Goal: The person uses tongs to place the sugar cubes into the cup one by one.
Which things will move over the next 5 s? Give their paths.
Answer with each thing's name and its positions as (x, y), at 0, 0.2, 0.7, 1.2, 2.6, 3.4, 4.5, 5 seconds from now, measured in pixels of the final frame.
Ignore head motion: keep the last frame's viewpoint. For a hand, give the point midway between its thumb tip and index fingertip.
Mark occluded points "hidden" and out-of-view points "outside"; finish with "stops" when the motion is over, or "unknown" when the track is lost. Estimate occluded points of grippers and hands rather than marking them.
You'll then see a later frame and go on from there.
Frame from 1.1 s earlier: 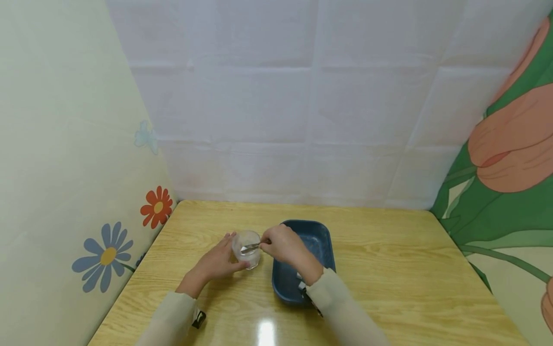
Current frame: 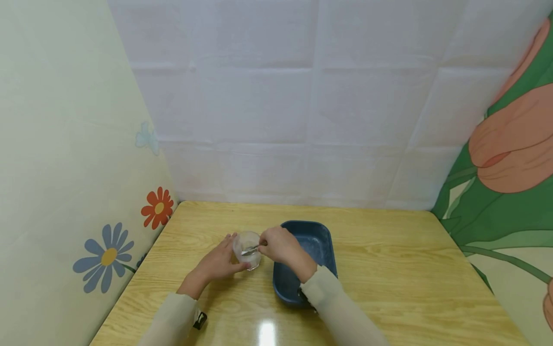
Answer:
metal tongs: (254, 250) (255, 246) (266, 239) (277, 238) (307, 253) (310, 264) (314, 272) (313, 272)
right hand: (259, 252) (259, 250) (269, 243) (282, 241) (313, 258) (317, 269) (319, 276) (319, 277)

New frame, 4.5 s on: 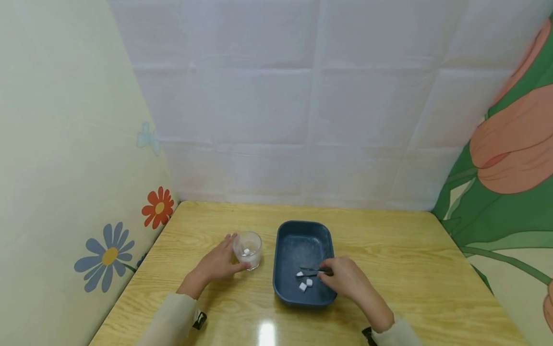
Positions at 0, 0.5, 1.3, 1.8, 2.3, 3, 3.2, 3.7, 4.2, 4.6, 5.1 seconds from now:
metal tongs: (315, 272) (315, 273) (315, 271) (313, 265) (310, 259) (301, 248) (299, 247) (291, 242) (283, 240) (278, 239) (272, 241)
white sugar cube: (300, 274) (300, 273) (300, 270) (298, 264) (295, 258) (287, 248) (283, 245) (276, 241) (268, 239) (262, 239) (256, 241)
right hand: (321, 277) (321, 278) (321, 276) (319, 271) (317, 264) (309, 255) (306, 253) (299, 248) (290, 244) (284, 243) (278, 245)

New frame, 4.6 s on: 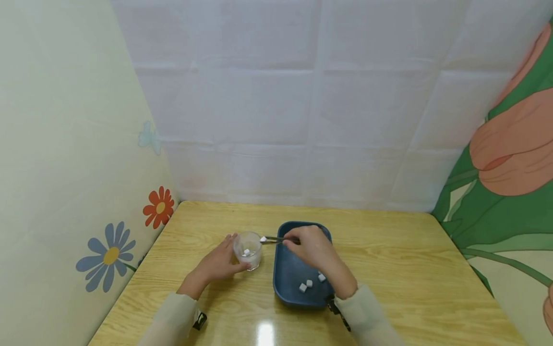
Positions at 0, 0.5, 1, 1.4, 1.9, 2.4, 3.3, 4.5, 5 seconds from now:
metal tongs: (278, 239) (272, 241) (267, 243) (262, 244) (257, 246) (255, 248) (253, 251) (264, 240) (274, 238)
white sugar cube: (263, 239) (257, 241) (252, 243) (248, 245) (245, 247) (244, 250) stops
right hand: (284, 244) (278, 245) (273, 248) (268, 248) (263, 249) (261, 250) (259, 253) (268, 244) (278, 241)

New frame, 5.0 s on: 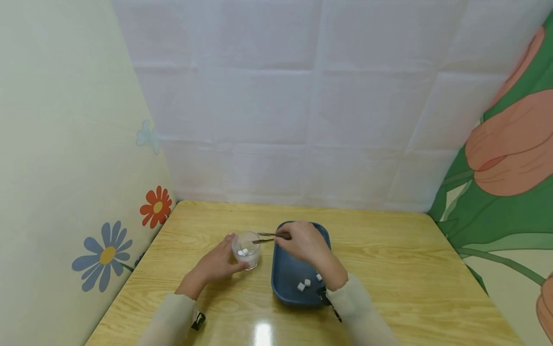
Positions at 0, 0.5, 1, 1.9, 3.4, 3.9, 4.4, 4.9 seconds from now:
metal tongs: (271, 237) (278, 237) (286, 237) (299, 244) (327, 253) (330, 257) (329, 261) (328, 262)
right hand: (276, 240) (284, 239) (292, 241) (307, 246) (334, 258) (337, 263) (336, 264) (334, 266)

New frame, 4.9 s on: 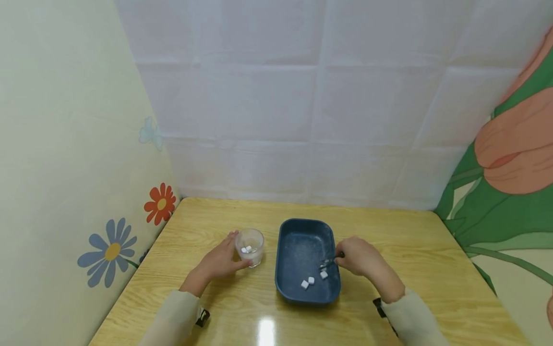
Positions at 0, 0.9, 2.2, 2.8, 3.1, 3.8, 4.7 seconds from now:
metal tongs: (332, 260) (331, 261) (327, 255) (322, 251) (317, 249) (310, 244) (294, 239)
white sugar cube: (323, 267) (323, 266) (317, 257) (312, 253) (307, 251) (298, 245) (283, 240)
right hand: (338, 265) (339, 266) (335, 259) (329, 253) (325, 251) (316, 246) (300, 241)

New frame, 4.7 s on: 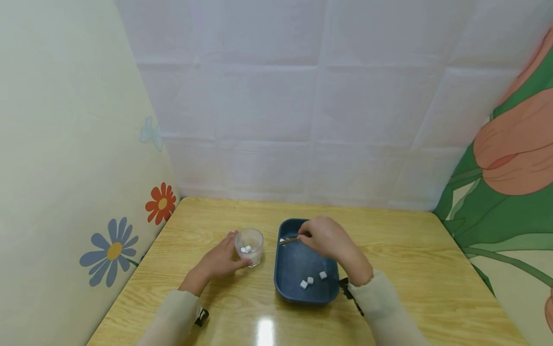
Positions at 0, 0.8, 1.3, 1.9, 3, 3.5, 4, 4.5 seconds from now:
metal tongs: (293, 239) (277, 236) (271, 234) (263, 239) (259, 244) (258, 244) (259, 241) (272, 232)
white sugar cube: (282, 240) (267, 237) (260, 236) (255, 242) (250, 247) stops
right hand: (299, 241) (285, 238) (277, 236) (270, 241) (266, 245) (266, 246) (266, 242) (277, 235)

